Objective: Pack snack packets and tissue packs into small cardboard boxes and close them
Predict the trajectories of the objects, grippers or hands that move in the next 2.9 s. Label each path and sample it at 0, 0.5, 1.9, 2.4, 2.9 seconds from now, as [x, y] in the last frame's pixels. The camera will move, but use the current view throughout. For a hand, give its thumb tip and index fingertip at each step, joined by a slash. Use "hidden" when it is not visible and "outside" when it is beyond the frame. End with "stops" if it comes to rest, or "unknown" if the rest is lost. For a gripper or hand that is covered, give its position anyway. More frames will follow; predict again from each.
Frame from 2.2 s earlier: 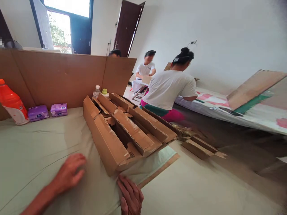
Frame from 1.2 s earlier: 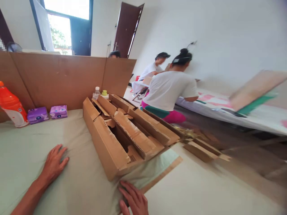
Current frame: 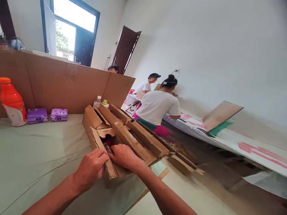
small cardboard box: [110, 153] [123, 164] [113, 155] stops
red snack packet: [108, 146] [125, 124] [34, 125] stops
left hand: [101, 160]/[109, 164] [101, 165]/[108, 156] [39, 151]/[41, 150] [39, 151]/[42, 150] [39, 153]/[43, 151]
right hand: [112, 152]/[113, 154] [123, 129]/[127, 135] [98, 121]/[101, 123] [93, 121]/[93, 119] unknown

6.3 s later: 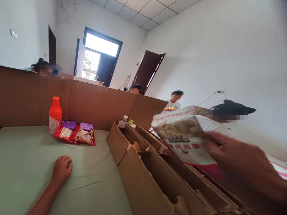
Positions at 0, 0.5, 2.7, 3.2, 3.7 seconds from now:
white snack packet: [183, 137] [81, 122] [72, 125] stops
right hand: [200, 140]/[193, 139] [89, 119]/[85, 120] [150, 128]/[153, 127] [148, 130]/[151, 128] [151, 118]/[154, 121]

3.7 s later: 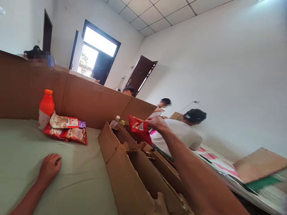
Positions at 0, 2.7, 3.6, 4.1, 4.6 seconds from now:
red snack packet: [140, 129] [67, 113] stops
large rice cracker packet: hidden hidden [189, 173] [195, 166] hidden

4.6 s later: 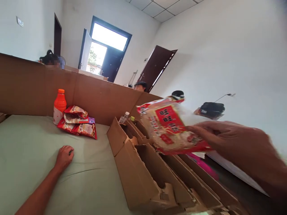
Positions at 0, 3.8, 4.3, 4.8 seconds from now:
left hand: [75, 151]/[74, 149] [94, 145]/[95, 146] [94, 145]/[94, 147] [88, 154]/[86, 152]

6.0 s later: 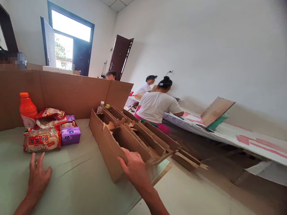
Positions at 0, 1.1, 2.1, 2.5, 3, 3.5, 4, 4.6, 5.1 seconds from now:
small cardboard box: [121, 149] [57, 173] [64, 175] [62, 180] [66, 175] [63, 177] [67, 175] [64, 174] [60, 175]
purple tissue pack: [71, 136] [71, 136] [71, 136] [71, 136] [82, 134] [57, 169] [53, 179] [51, 169] [51, 169]
left hand: [50, 164]/[46, 153] [29, 203]/[26, 183] [37, 197]/[24, 164] [34, 205]/[17, 172] [35, 206]/[22, 172] [38, 208]/[23, 173] [40, 205]/[29, 170] [33, 203]/[24, 177] [31, 187]/[24, 169]
right hand: [121, 156]/[118, 147] [84, 174]/[79, 167] [94, 162]/[84, 160] [82, 138]/[82, 132] [85, 137]/[87, 130] [69, 170]/[66, 160] [68, 180]/[65, 170] [84, 179]/[79, 156] [76, 158]/[75, 139]

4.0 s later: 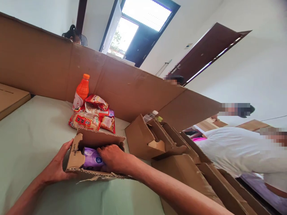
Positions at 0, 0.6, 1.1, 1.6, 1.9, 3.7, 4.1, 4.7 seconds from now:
small cardboard box: [94, 158] [102, 159] [103, 159] [98, 159] [91, 174] hidden hidden hidden
small cardboard box: [143, 139] [143, 139] [143, 139] [143, 139] [143, 139] [143, 139] [146, 137] [125, 186]
purple tissue pack: [93, 159] [110, 157] [110, 157] hidden hidden hidden hidden hidden
left hand: [79, 172]/[75, 138] [80, 171]/[77, 145] [79, 156]/[79, 138] [81, 178]/[87, 150] [69, 197]/[79, 172] unknown
right hand: [103, 167]/[100, 155] [128, 181]/[128, 155] [123, 155]/[129, 135] [119, 173]/[114, 152] [118, 180]/[108, 157] [126, 147]/[128, 136] [153, 146]/[149, 143] [151, 212]/[142, 200]

